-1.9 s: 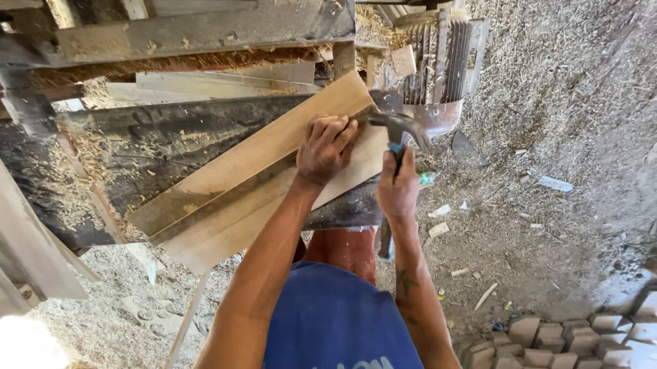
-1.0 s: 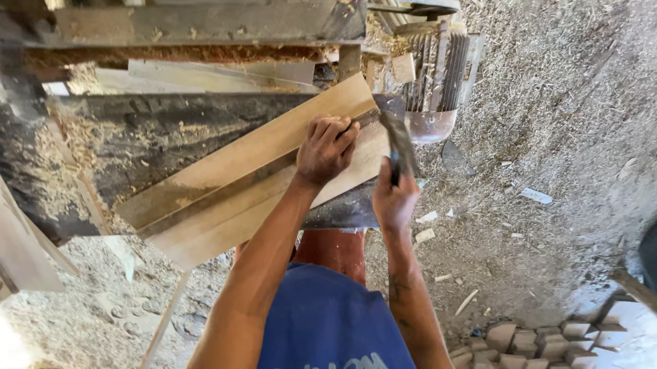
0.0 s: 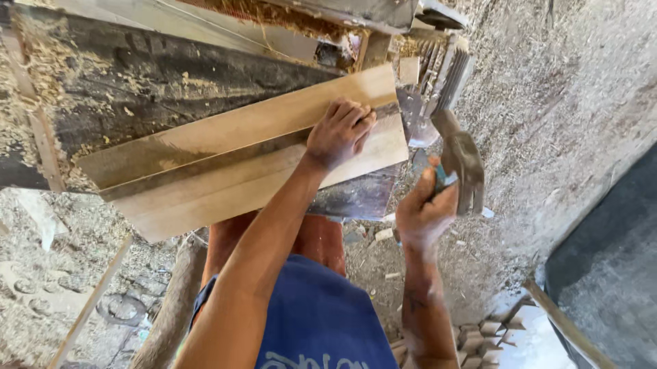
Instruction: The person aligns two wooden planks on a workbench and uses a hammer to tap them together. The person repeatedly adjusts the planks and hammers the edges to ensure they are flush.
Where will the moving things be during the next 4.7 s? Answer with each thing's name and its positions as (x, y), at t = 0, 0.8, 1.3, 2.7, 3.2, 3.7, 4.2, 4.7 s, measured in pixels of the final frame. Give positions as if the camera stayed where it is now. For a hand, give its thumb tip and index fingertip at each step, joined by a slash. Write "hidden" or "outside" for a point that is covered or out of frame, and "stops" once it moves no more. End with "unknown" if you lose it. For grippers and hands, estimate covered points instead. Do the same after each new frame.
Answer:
claw hammer: (450, 176) (438, 144) (427, 160) (280, 132) (212, 77) (203, 88) stops
joined pair of wooden planks: (251, 159) (253, 159) (249, 172) (233, 192) (255, 188) (240, 208) (261, 206) (268, 193)
left hand: (370, 130)/(373, 117) (370, 126)/(374, 114) (368, 120)/(372, 109) (151, 161)/(161, 168) (184, 186)/(190, 179) (176, 172)/(175, 159) (175, 185)/(160, 167) (210, 182)/(217, 177)
right hand: (430, 169)/(433, 161) (424, 152)/(424, 158) (416, 162)/(419, 163) (274, 137)/(275, 112) (174, 92)/(162, 64) (270, 132)/(274, 105) (313, 188)/(306, 181) (271, 148)/(269, 117)

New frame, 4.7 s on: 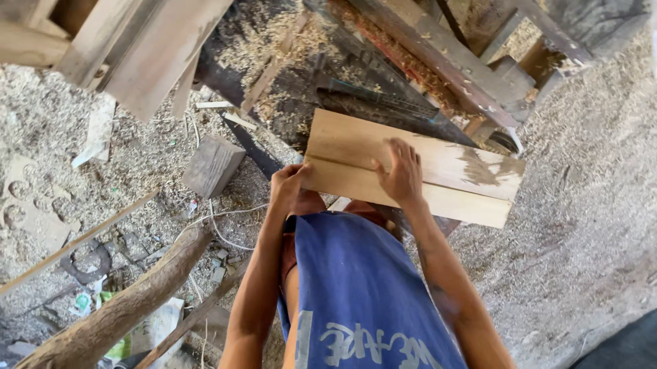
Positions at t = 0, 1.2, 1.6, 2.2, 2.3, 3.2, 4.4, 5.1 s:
joined pair of wooden planks: (411, 172) (400, 181) (394, 189) (402, 185) (402, 186) (396, 181) stops
left hand: (308, 166)/(308, 167) (326, 148)/(319, 165) (338, 154)/(329, 170) (349, 158)/(340, 162) (349, 158)/(341, 163) (190, 114)/(201, 117) (248, 133)/(254, 135) (319, 156)/(314, 148)
right hand: (374, 162)/(386, 140) (365, 156)/(379, 127) (292, 95)/(291, 89) (230, 22)/(210, 11) (225, 13)/outside (240, 28)/(236, 20) (373, 129)/(375, 128) (321, 145)/(324, 143)

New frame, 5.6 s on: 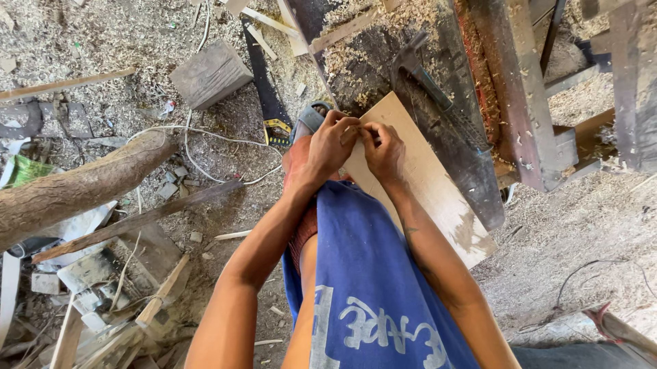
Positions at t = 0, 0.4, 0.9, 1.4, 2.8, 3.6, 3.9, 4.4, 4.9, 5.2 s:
claw hammer: (433, 92) (433, 92) (433, 92) (433, 92) (390, 157) (390, 154) (410, 157) (395, 163) (444, 184) (463, 188)
left hand: (356, 133)/(358, 121) (357, 131)/(358, 123) (358, 133)/(348, 115) (358, 138)/(356, 128) (359, 134)/(354, 131) (356, 134)/(352, 130) (339, 130)/(346, 129) (360, 111)/(362, 93) (356, 116)/(354, 96) (359, 119)/(354, 98)
right hand: (362, 129)/(366, 126) (363, 129)/(366, 128) (364, 130)/(366, 130) (362, 133)/(364, 129) (384, 163)/(393, 168) (384, 165)/(390, 169) (386, 169)/(401, 170) (366, 175)/(389, 168) (433, 176)/(441, 173) (450, 185)/(451, 190)

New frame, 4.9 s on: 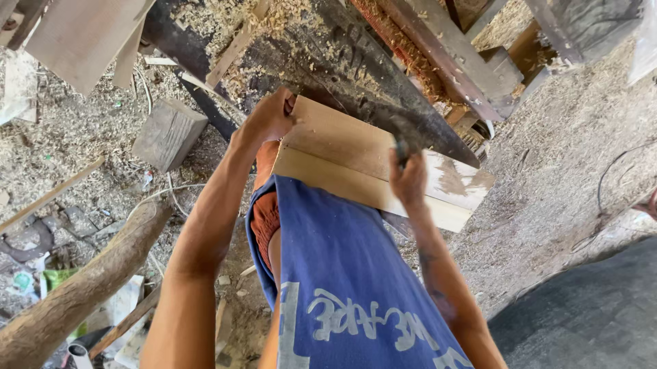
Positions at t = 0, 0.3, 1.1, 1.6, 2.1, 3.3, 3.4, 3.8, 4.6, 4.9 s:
claw hammer: (401, 154) (427, 148) (341, 158) (323, 154) (334, 146) (337, 145) (339, 145) (346, 147) (337, 151) (349, 148)
joined pair of wooden planks: (377, 166) (377, 165) (387, 164) (380, 152) (396, 156) (394, 153) (394, 154) (397, 154) (393, 155) (394, 160)
left hand: (298, 122)/(289, 103) (301, 123)/(290, 105) (303, 125)/(302, 114) (309, 117)/(298, 109) (309, 113)/(307, 107) (317, 114)/(310, 105) (319, 114)/(309, 107) (313, 110)/(304, 105) stops
right hand: (392, 148)/(402, 141) (416, 149)/(422, 152) (341, 173)/(345, 167) (328, 155)/(330, 146) (335, 150)/(338, 138) (338, 156)/(345, 149) (340, 156)/(346, 143) (342, 158)/(346, 151) (339, 161)/(344, 149) (348, 156)/(352, 150)

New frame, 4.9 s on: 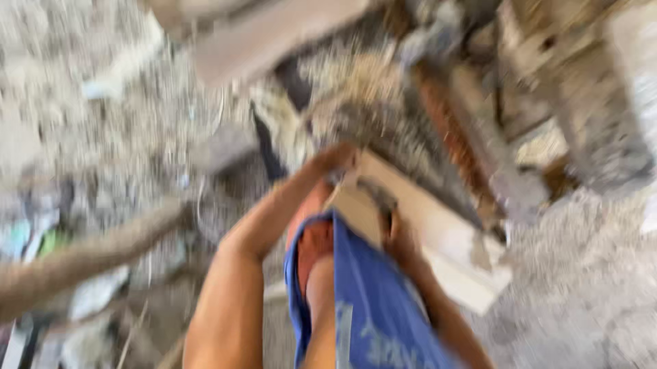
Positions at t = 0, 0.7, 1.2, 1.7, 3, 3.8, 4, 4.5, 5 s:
claw hammer: (385, 207) (390, 224) (390, 223) (366, 221) (369, 227) (366, 224) (373, 229) (366, 236) (363, 215)
joined pair of wooden planks: (421, 231) (426, 225) (435, 234) (444, 236) stops
left hand: (360, 166)/(355, 161) (360, 159)/(360, 153) (377, 159)/(376, 154) (376, 174)/(366, 172) (380, 170)/(371, 166) (376, 172)/(369, 170) stops
right hand: (382, 214)/(386, 210) (381, 225)/(386, 224) (383, 228)/(385, 232) (358, 227)/(364, 224) (358, 225)/(362, 227) (357, 227)/(366, 222) (359, 230)/(364, 228) (357, 231)/(360, 230) (353, 220)/(355, 224)

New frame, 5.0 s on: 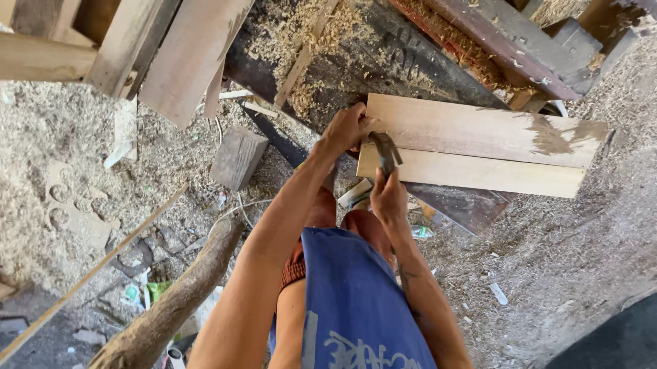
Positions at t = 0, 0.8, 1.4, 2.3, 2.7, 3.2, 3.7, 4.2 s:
claw hammer: (387, 162) (470, 156) (537, 94) (459, 148) (460, 152) (493, 164) (523, 144) (553, 113)
joined pair of wooden planks: (477, 147) (466, 143) (443, 116) (438, 96) (433, 103) (426, 110) (423, 101) (418, 105)
left hand: (378, 115)/(368, 114) (373, 110)/(369, 110) (392, 57)/(402, 30) (560, 91)/(549, 89) (472, 78)/(442, 51) (453, 86)/(425, 80) (456, 73)/(434, 67) (461, 79)/(431, 76)
right hand: (378, 172)/(383, 174) (446, 159)/(461, 155) (485, 107)/(502, 77) (457, 123)/(457, 132) (455, 131)/(460, 146) (495, 154)/(479, 156) (525, 141)/(507, 142) (552, 108)/(534, 123)

